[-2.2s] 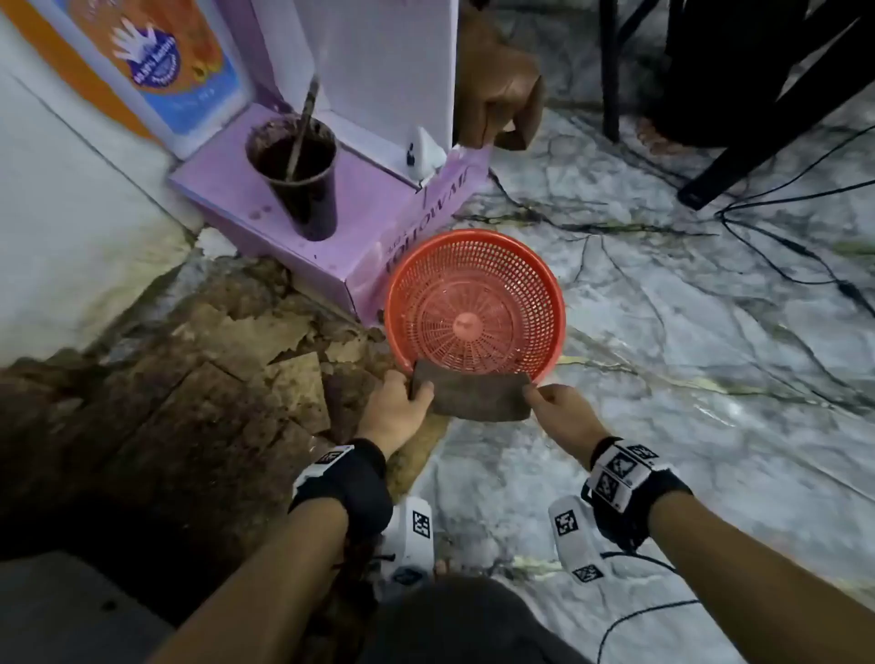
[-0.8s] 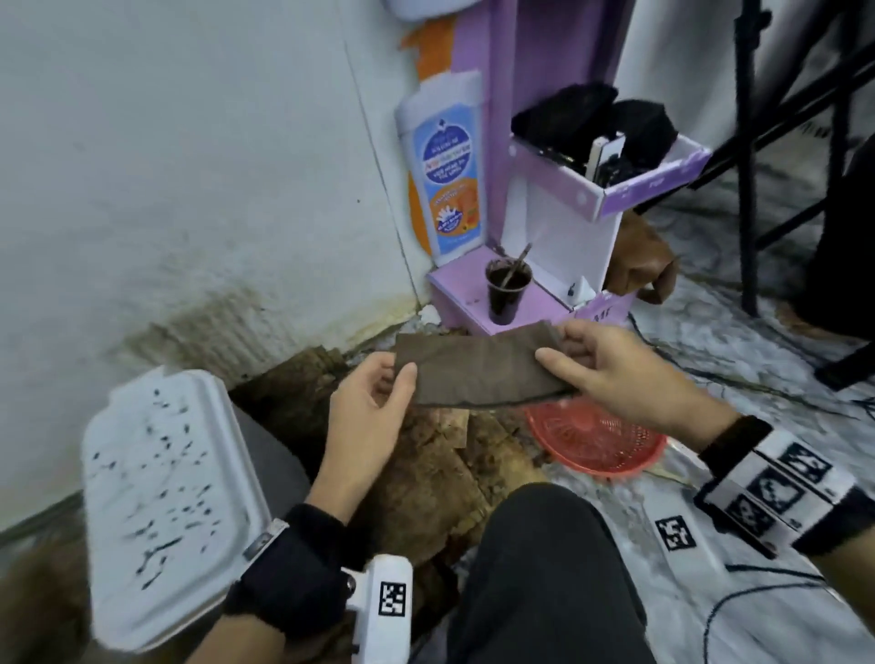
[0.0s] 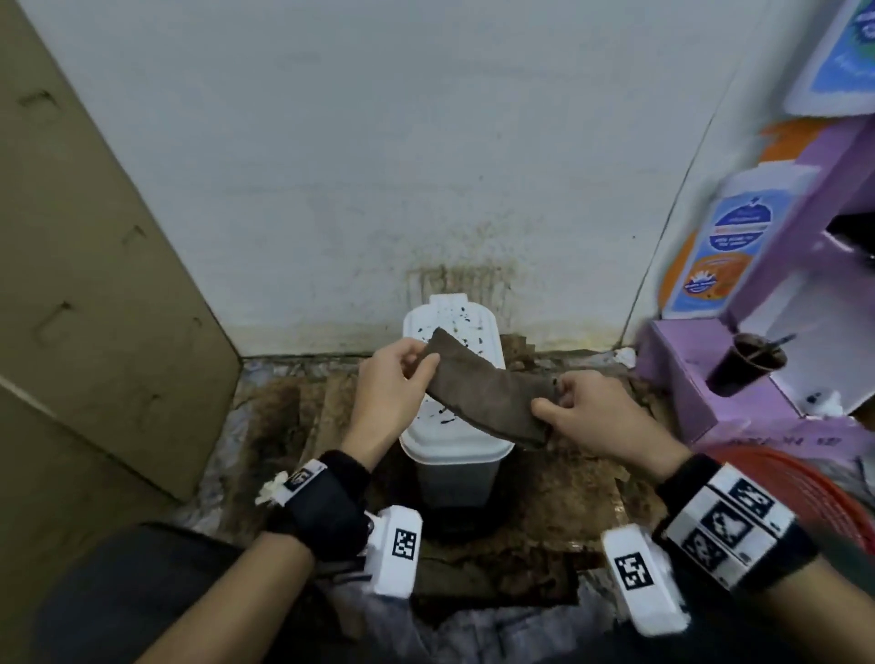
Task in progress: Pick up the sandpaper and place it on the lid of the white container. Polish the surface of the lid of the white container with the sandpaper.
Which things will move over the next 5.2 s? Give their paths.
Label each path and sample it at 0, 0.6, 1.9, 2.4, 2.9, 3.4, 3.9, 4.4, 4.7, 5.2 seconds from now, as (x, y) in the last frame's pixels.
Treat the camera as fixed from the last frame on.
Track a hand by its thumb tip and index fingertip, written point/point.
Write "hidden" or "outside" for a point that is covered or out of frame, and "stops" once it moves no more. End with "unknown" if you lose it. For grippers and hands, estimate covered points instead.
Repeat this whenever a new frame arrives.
dark brown folded sandpaper: (485, 390) (484, 401) (484, 401) (485, 400) (483, 377) (482, 374) (485, 399) (487, 398) (485, 390) (487, 414)
left hand: (433, 355)/(437, 360) (481, 347)/(480, 345) (456, 438)/(406, 386) stops
right hand: (533, 400)/(558, 413) (496, 445)/(514, 468) (471, 408)/(478, 372) (471, 409)/(478, 370) (467, 380)/(478, 348) (467, 376)/(479, 343) (471, 406)/(481, 365) (472, 405)/(480, 364) (471, 391)/(480, 356) (475, 421)/(484, 380)

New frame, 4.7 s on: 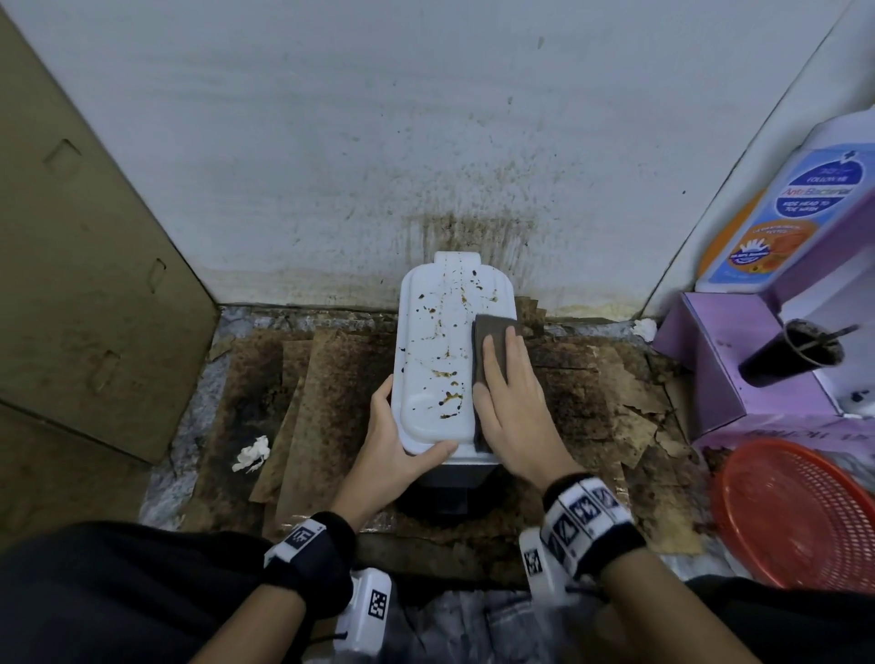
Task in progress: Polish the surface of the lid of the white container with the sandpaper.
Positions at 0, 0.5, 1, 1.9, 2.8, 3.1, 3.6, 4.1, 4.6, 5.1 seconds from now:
dark brown folded sandpaper: (498, 382) (500, 414) (498, 362) (499, 393) (490, 299) (497, 381) (492, 302) (499, 390) (493, 378) (497, 402)
right hand: (481, 383)/(493, 338) (483, 422)/(498, 371) (480, 367)/(495, 323) (481, 398)/(496, 349) (472, 301)/(480, 265) (477, 387)/(485, 338) (470, 302)/(480, 271) (475, 398)/(494, 344) (472, 383)/(501, 330) (474, 412)/(507, 355)

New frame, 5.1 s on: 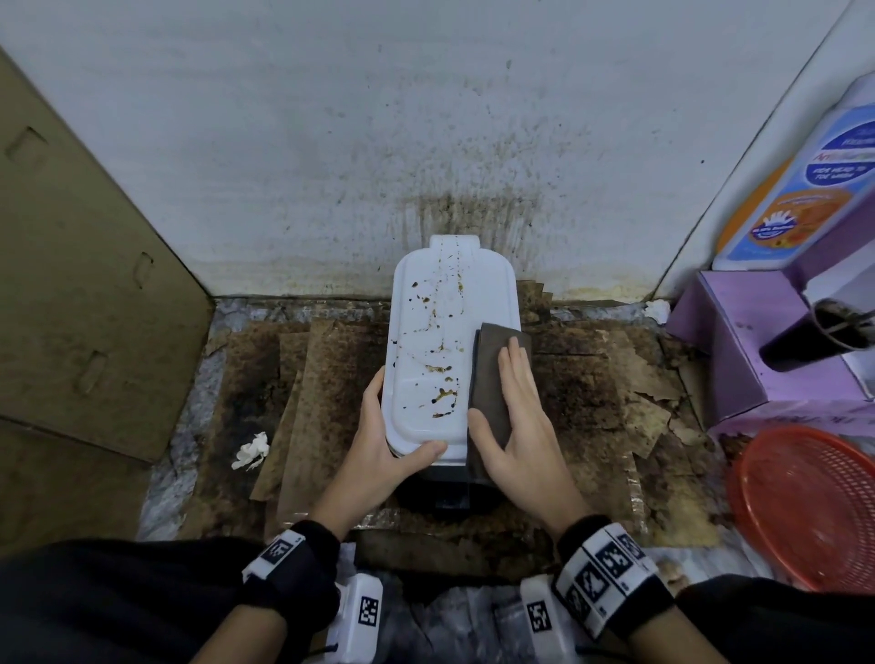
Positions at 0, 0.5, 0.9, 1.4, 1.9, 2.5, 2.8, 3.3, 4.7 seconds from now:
dark brown folded sandpaper: (498, 401) (497, 388) (494, 356) (495, 364) (494, 369) (496, 369) (488, 286) (491, 294) (500, 417)
right hand: (473, 412)/(508, 349) (474, 396)/(505, 336) (476, 357)/(497, 308) (474, 365)/(495, 315) (473, 372)/(496, 321) (474, 372)/(486, 321) (469, 291)/(474, 251) (475, 299)/(479, 259) (474, 421)/(498, 360)

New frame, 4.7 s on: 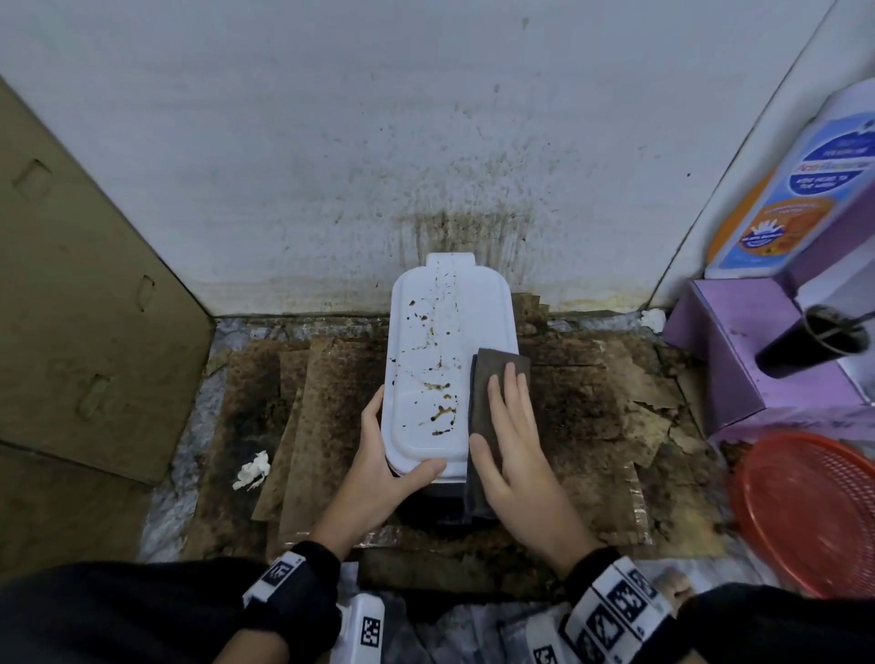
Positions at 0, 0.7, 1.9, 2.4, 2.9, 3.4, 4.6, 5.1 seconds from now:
dark brown folded sandpaper: (498, 431) (493, 410) (487, 391) (425, 388) (428, 388) (416, 389) (412, 404) (413, 358)
left hand: (443, 462)/(389, 384) (439, 461)/(388, 385) (446, 482)/(390, 382) (444, 477)/(387, 384) (422, 400)/(395, 350) (459, 391)/(427, 342) (425, 381)/(400, 336) (427, 338)/(407, 300)
right hand: (472, 436)/(494, 375) (473, 418)/(499, 357) (458, 394)/(477, 344) (383, 390)/(417, 343) (496, 365)/(510, 329) (498, 363)/(519, 335) (493, 363)/(512, 338) (491, 364)/(512, 336)

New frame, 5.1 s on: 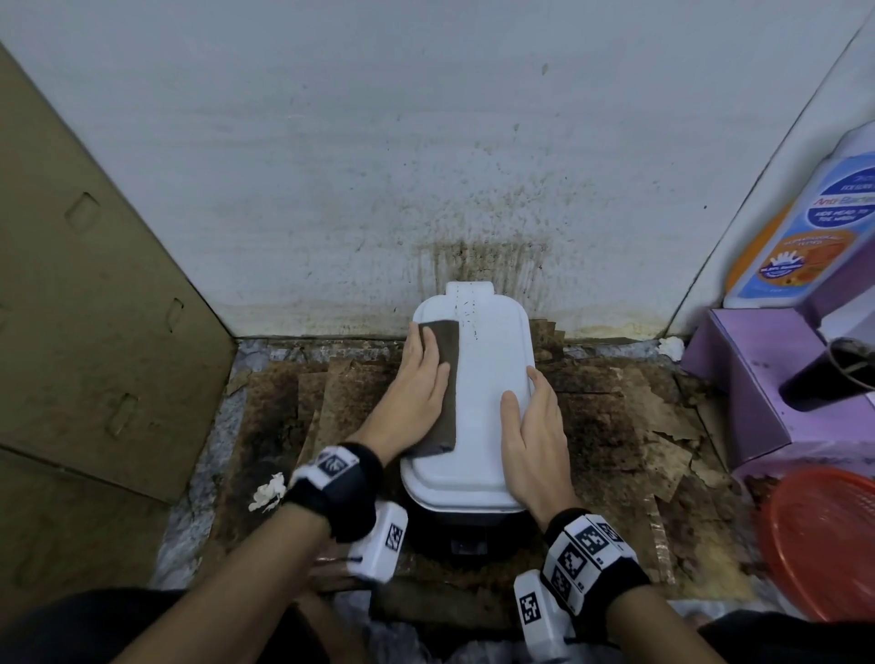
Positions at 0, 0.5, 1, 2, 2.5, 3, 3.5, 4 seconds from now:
dark brown folded sandpaper: (433, 386) (433, 397) (435, 439) (437, 387) (447, 314) (449, 375) (443, 318) (428, 398)
left hand: (447, 366)/(427, 328) (445, 379)/(425, 338) (448, 418)/(426, 369) (464, 373)/(456, 326) (470, 295)/(464, 266) (473, 366)/(477, 321) (466, 304)/(451, 271) (449, 378)/(424, 328)

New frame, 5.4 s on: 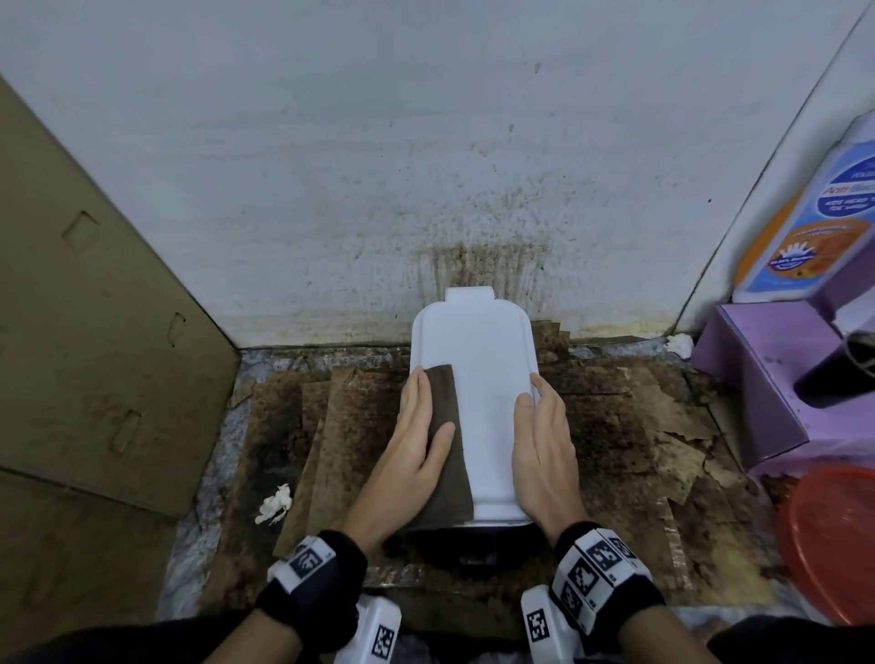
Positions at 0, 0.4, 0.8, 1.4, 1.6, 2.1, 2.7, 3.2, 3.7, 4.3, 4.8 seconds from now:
dark brown folded sandpaper: (436, 446) (437, 411) (465, 451) (525, 448) (522, 449) (512, 398) (516, 414) (514, 437) (516, 434) (529, 421) (545, 483)
left hand: (450, 424)/(423, 370) (451, 387)/(424, 339) (499, 443)/(479, 394) (503, 407)/(486, 355) (425, 414)/(413, 369) (445, 412)/(412, 369) stops
right hand: (527, 399)/(530, 374) (536, 396)/(533, 372) (544, 395)/(531, 371) (560, 398)/(560, 366) (504, 439)/(521, 393) (475, 404)/(513, 342) (498, 414)/(520, 357) (485, 430)/(525, 375) (508, 424)/(525, 376) (538, 399)/(555, 362) (553, 463)/(568, 421)

